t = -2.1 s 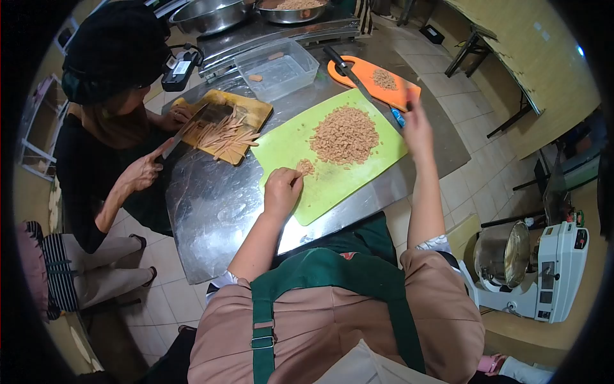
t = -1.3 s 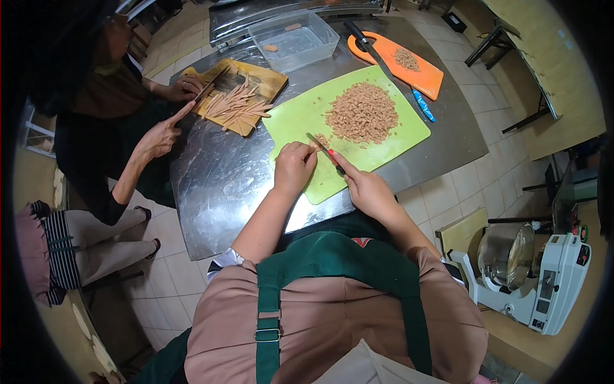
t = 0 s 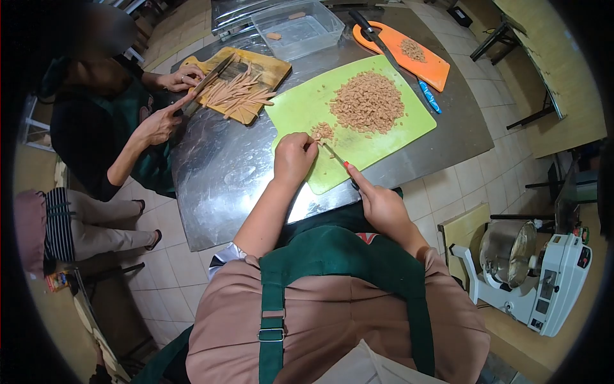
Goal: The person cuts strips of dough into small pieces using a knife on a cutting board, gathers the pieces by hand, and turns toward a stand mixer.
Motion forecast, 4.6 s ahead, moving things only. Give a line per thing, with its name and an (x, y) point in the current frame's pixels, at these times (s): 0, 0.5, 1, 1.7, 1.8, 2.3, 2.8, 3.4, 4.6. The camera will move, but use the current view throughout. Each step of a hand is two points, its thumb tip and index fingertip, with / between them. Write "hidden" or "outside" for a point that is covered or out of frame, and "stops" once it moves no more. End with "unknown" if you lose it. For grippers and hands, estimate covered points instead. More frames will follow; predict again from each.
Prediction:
red utility knife: (345, 166) (331, 153) (345, 161) (331, 153) (333, 154) (346, 157) (332, 158) (367, 112) (338, 158)
right hand: (364, 194)/(351, 164) (352, 186)/(335, 151) (365, 191)/(352, 158) (352, 182)/(335, 149) (353, 184)/(337, 152) (363, 184)/(352, 154) (353, 188)/(336, 156) (377, 134)/(370, 106) (356, 181)/(344, 153)

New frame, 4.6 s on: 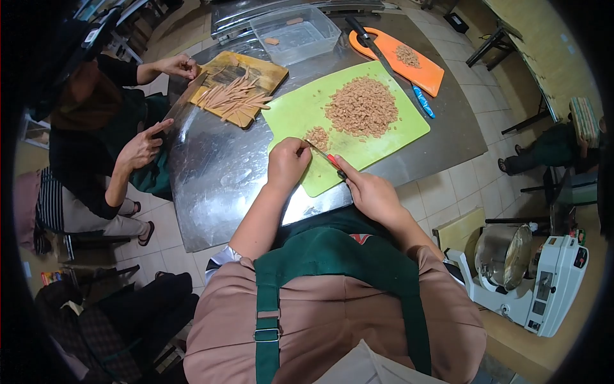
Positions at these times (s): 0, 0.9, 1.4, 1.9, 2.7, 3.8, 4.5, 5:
red utility knife: (332, 160) (335, 165) (336, 171) (330, 165) (329, 171) (388, 133) (422, 117) (427, 125)
left hand: (307, 150)/(305, 148) (304, 159)/(296, 153) (302, 152)/(299, 151) (301, 156)/(296, 154) (297, 156)/(293, 158) (324, 166)/(309, 125) (272, 180)/(267, 179) (264, 180)/(263, 176)
right hand: (349, 183)/(338, 156) (352, 189)/(341, 159) (356, 197)/(340, 169) (350, 191)/(333, 162) (351, 196)/(334, 169) (396, 154)/(394, 133) (425, 130)/(425, 111) (303, 194)/(288, 184)

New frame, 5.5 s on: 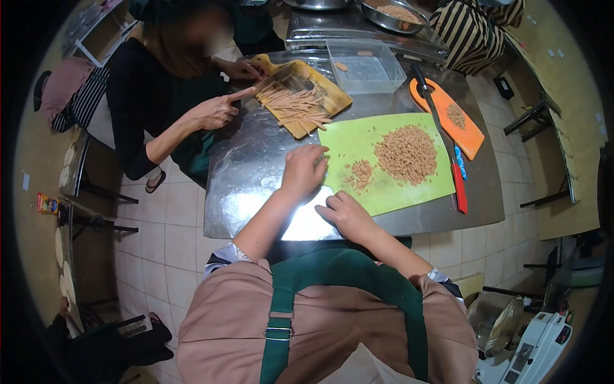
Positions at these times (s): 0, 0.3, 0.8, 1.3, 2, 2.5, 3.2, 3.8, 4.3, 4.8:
small pile of diced dough pieces: (360, 174) (360, 174) (374, 163) (389, 152) hidden hidden hidden hidden hidden hidden
left hand: (325, 161)/(325, 153) (328, 172)/(340, 158) (323, 158)/(323, 139) (335, 176)/(343, 155) (326, 167)/(333, 149) (330, 173)/(337, 163) (332, 175)/(337, 166) (344, 157)/(345, 153) stops
right hand: (332, 217)/(319, 208) (331, 208)/(322, 201) (328, 179)/(327, 158) (368, 167)/(367, 158) (329, 180)/(327, 165) (377, 162)/(373, 158) (339, 192)/(334, 177) (354, 189)/(348, 180) (383, 82)/(377, 74) (388, 93)/(383, 88)

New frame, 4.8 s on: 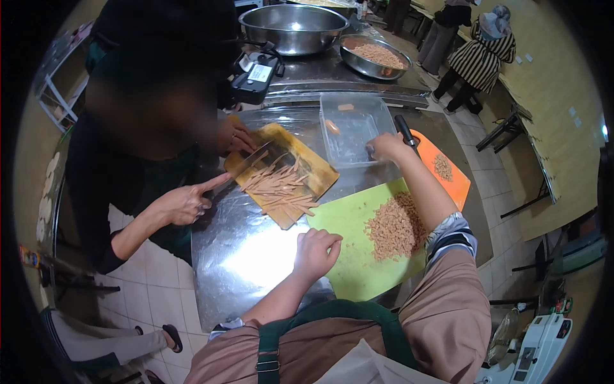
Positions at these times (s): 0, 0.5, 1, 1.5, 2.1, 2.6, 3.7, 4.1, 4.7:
short dough piece: (345, 107) (344, 101) (342, 95) (340, 88) (341, 115) (341, 142) (319, 137) (319, 137) hidden
right hand: (375, 156)/(367, 149) (337, 86)/(341, 87) (337, 100)/(340, 100) (337, 95)/(340, 89) (336, 138)/(334, 132) (352, 150)/(348, 139) (301, 195)/(294, 180) (283, 231)/(265, 209) (283, 204)/(268, 188)

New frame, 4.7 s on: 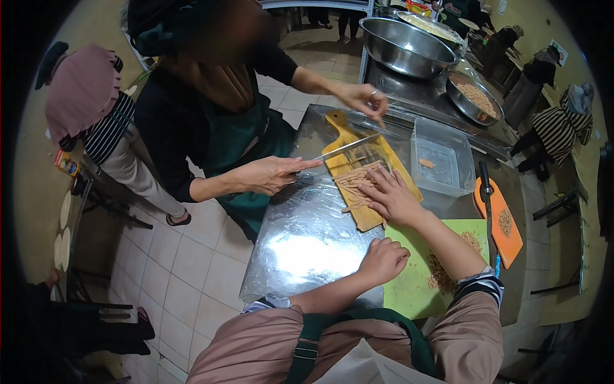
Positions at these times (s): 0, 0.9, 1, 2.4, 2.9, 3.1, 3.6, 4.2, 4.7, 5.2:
bunch of dough strips: hidden hidden hidden hidden hidden hidden (369, 184) (405, 210) (402, 256) (417, 261)
left hand: (404, 259)/(405, 256) (405, 259)/(405, 256) (406, 258)/(406, 255) (403, 258)/(405, 256) (404, 258)/(406, 256) (403, 259)/(405, 256) (404, 259)/(405, 257) (399, 240)/(400, 239) (403, 239)/(404, 236) (415, 260)/(412, 249)
right hand: (369, 208)/(360, 188) (355, 224)/(343, 208) (358, 229)/(350, 219) (365, 199)/(359, 189) (367, 200)/(360, 191) (367, 196)/(361, 189) (371, 185)/(362, 179) (412, 211)/(405, 203) (407, 265)/(397, 259) (430, 276)/(426, 266)

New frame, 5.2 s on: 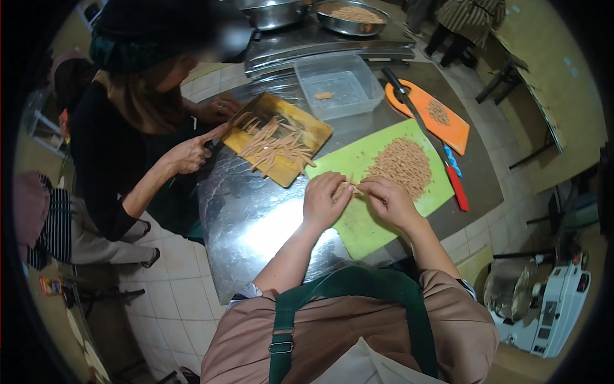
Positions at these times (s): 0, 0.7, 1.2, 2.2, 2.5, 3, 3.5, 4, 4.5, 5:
red utility knife: (456, 186) (456, 186) (452, 175) (440, 191) (394, 210) (400, 214) (402, 212) (410, 212) (413, 213) (440, 185)
left hand: (349, 189)/(343, 180) (353, 199)/(352, 182) (355, 199)/(352, 183) (354, 201)/(352, 185) (354, 200)/(351, 183) (360, 192)/(353, 185) (362, 193)/(354, 187) (361, 185)/(356, 184) (350, 159)/(348, 163) (356, 202)/(346, 181)
right hand: (373, 197)/(361, 189) (405, 219)/(399, 212) (451, 188)/(456, 172) (442, 186)/(442, 169) (396, 222)/(394, 192) (403, 228)/(401, 197) (405, 229)/(405, 196) (412, 228)/(413, 196) (416, 228)/(415, 197) (438, 204)/(442, 179)

